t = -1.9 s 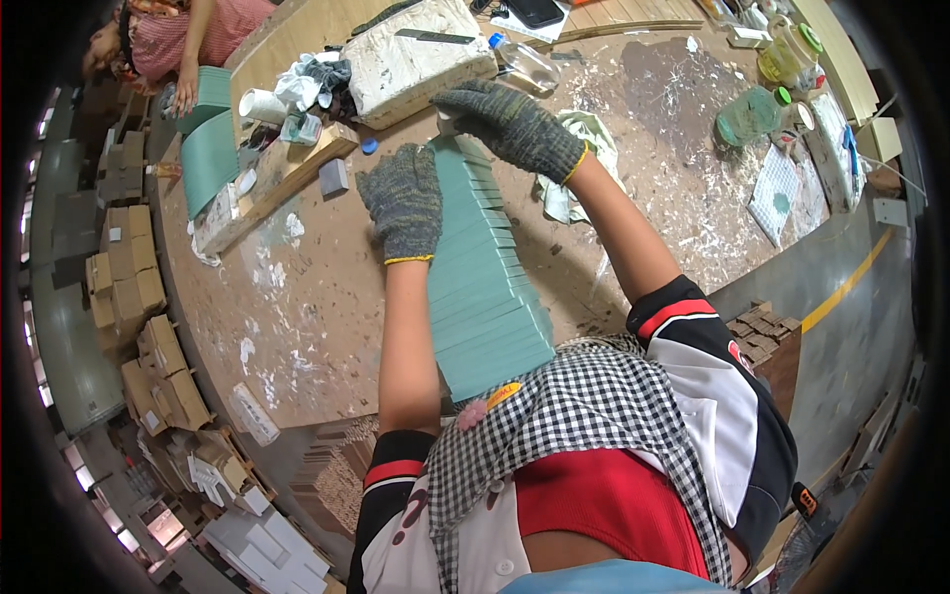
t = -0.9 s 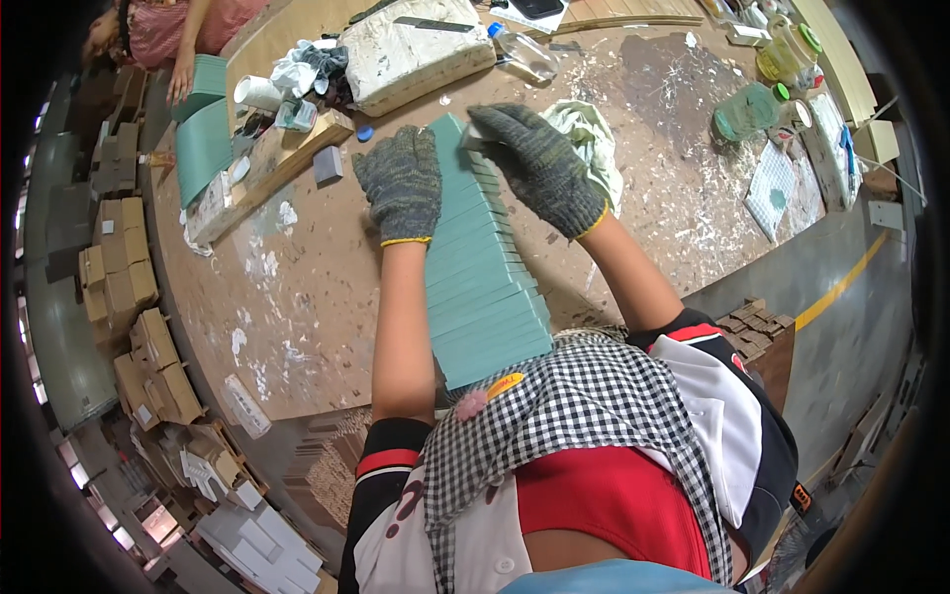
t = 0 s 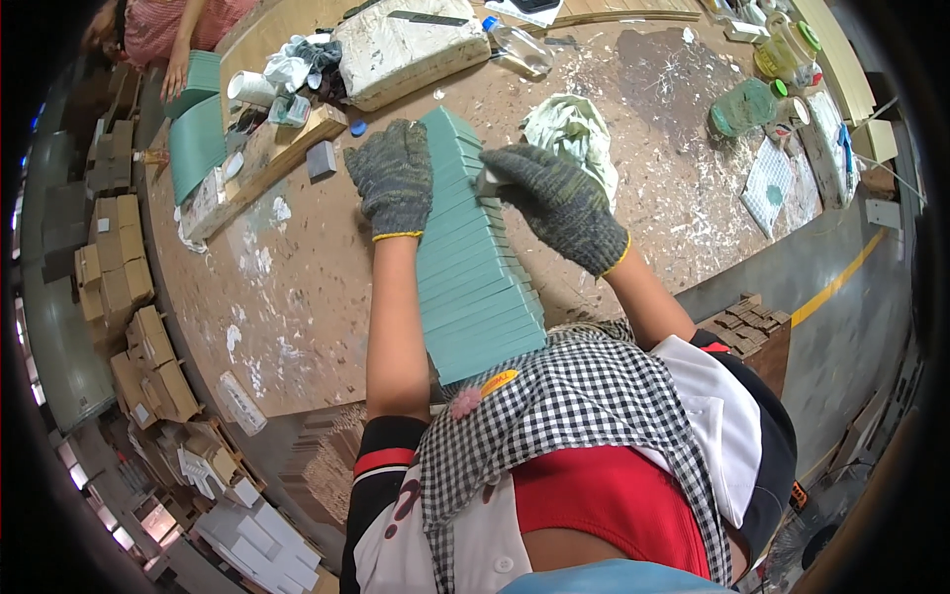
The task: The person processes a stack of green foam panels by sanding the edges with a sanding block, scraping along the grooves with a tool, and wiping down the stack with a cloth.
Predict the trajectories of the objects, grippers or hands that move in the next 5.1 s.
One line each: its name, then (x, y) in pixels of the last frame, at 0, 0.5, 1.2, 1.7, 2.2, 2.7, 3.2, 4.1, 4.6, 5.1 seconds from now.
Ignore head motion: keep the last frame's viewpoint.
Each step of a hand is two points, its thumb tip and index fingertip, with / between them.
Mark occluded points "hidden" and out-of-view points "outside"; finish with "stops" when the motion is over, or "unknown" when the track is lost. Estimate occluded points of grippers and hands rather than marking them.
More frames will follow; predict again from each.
small sanding block: (491, 183) (486, 160) (483, 186) (508, 236) (518, 259) (514, 265) (502, 221) (526, 254) (526, 276) (553, 303)
right hand: (501, 188)/(486, 150) (495, 171)/(485, 132) (497, 205)/(491, 162) (518, 250)/(515, 207) (525, 272)/(520, 230) (525, 276)/(506, 237) (514, 250)/(505, 201) (528, 271)/(517, 228) (537, 293)/(529, 250) (552, 313)/(548, 267)

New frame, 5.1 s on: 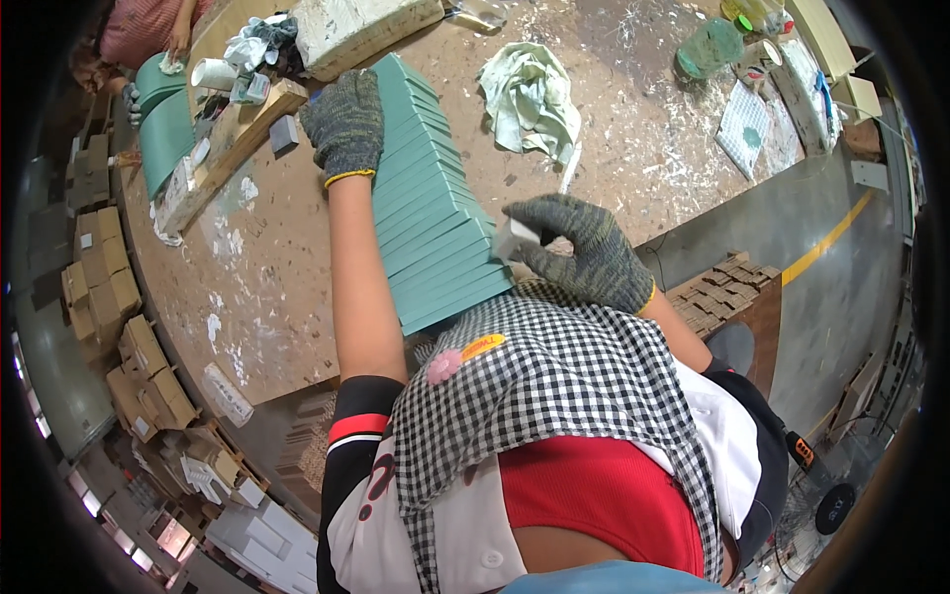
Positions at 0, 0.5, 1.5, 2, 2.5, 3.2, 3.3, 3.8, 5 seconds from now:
stack of green foam panels: (423, 199) (429, 195) (427, 200) (430, 200) (425, 187) (424, 176) stops
small sanding block: (514, 239) (498, 210) (531, 247) (546, 224) (538, 237) (476, 270) (471, 275) (501, 298) (517, 242)
left hand: (366, 83)/(355, 82) (370, 83)/(359, 81) (370, 83)/(359, 73) (364, 79)/(349, 72) (403, 54)/(378, 52) (403, 50)/(378, 41) stops
right hand: (513, 250)/(506, 203) (500, 232)/(496, 185) (529, 260)/(522, 215) (564, 220)/(535, 215) (557, 227)/(534, 210) (481, 284)/(477, 241) (478, 288)/(474, 246) (497, 305)/(495, 265) (510, 253)/(522, 215)

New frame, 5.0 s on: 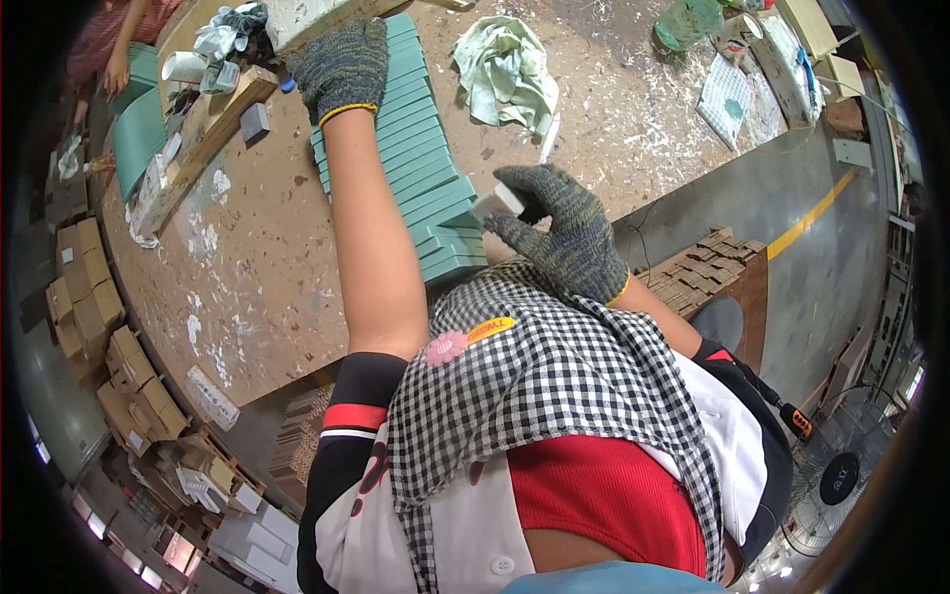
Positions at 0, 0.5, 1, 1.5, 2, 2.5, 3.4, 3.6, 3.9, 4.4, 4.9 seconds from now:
stack of green foam panels: (396, 153) (396, 153) (397, 154) (395, 154) (395, 159) (395, 153) (389, 155) (390, 155) (373, 160) (384, 163) (377, 173)
small sanding block: (497, 205) (495, 159) (487, 147) (480, 150) (636, 87) (720, 116) (734, 107) stops
left hand: (377, 26)/(350, 21) (376, 25)/(351, 21) (376, 27)/(350, 22) (375, 27)/(345, 24) (357, 38)/(338, 46) (355, 38)/(339, 49) (368, 33)/(348, 34) (333, 46)/(340, 38) (275, 78)/(282, 54) (287, 77)/(292, 56) (289, 90)/(301, 80)
right hand: (491, 221)/(501, 182) (496, 178)/(486, 132) (482, 169)/(480, 122) (473, 160)/(472, 119) (633, 83)/(649, 73) (710, 80)/(732, 73) (469, 270)/(450, 211) (475, 273)/(455, 215) (474, 253)/(455, 169) (449, 93)/(443, 46) (423, 59)/(436, 21)

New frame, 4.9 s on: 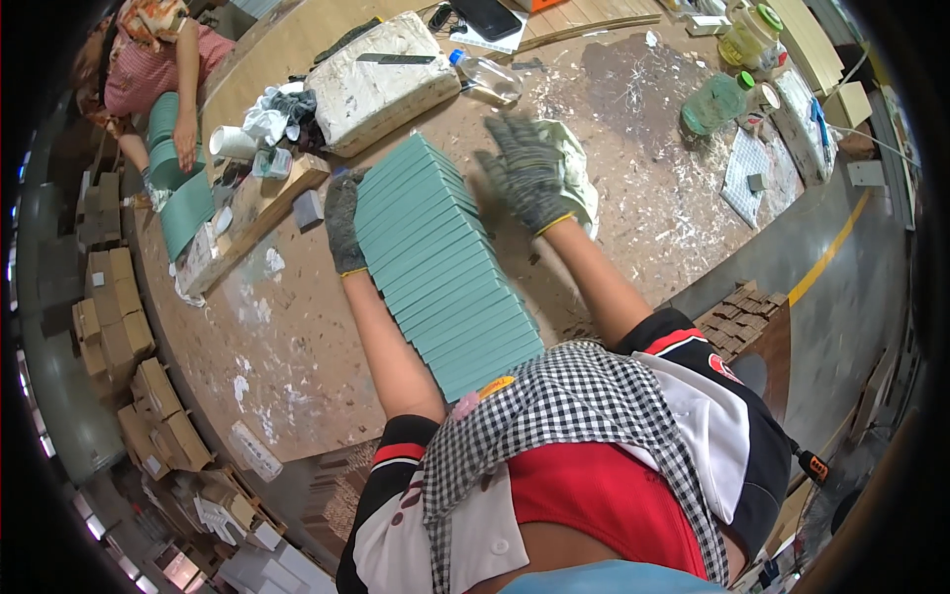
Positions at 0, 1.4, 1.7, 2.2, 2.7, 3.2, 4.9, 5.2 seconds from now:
stack of green foam panels: (436, 267) (466, 276) (468, 269) (464, 272) (467, 275) (464, 282) (463, 284) (457, 275)
small sanding block: (756, 183) (756, 183) (756, 183) (756, 183) (756, 183) (756, 183) hidden (732, 160)
crumpled white cloth: (564, 175) (472, 177) (504, 200) (508, 217) (517, 238) (556, 293) (581, 260) (581, 260)
left hand: (352, 179)/(362, 168) (416, 154)/(409, 149) (426, 157)/(420, 143) (409, 161)/(402, 145) (447, 143)/(431, 146) (443, 153)/(427, 151) (427, 168)/(421, 167) (425, 152)/(410, 145)
right hand: (482, 163)/(493, 121) (487, 174)/(471, 153) (507, 209)/(497, 180) (515, 230)/(504, 204) (525, 242)/(539, 204) (536, 302)/(540, 285) (749, 182)/(754, 182) (735, 168)/(734, 151)

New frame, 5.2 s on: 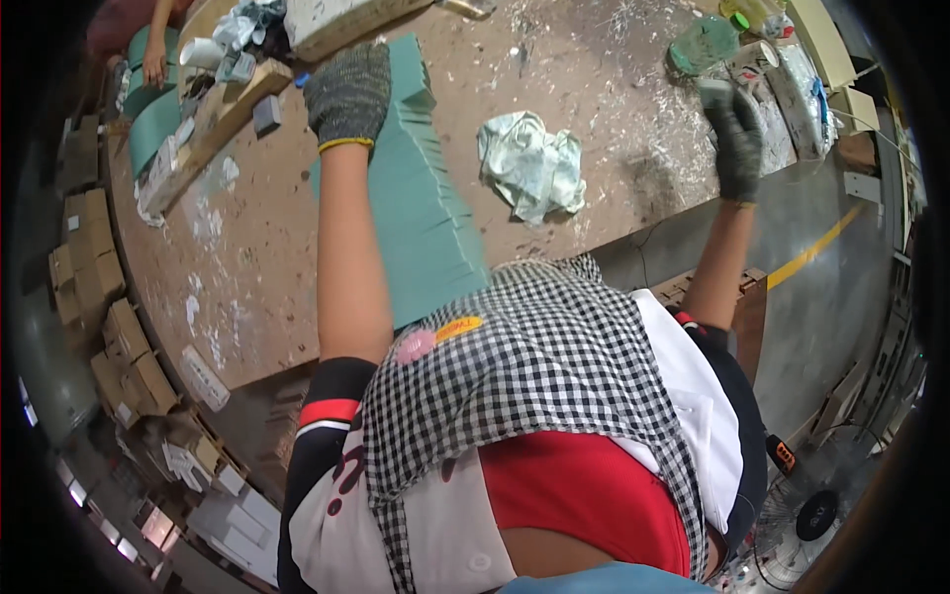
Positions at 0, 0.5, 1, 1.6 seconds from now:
small sanding block: (715, 94) (475, 240) (469, 250) (490, 274)
right hand: (718, 101)/(718, 86) (480, 265)/(481, 219) (480, 280)/(479, 233) (493, 296)/(484, 253)

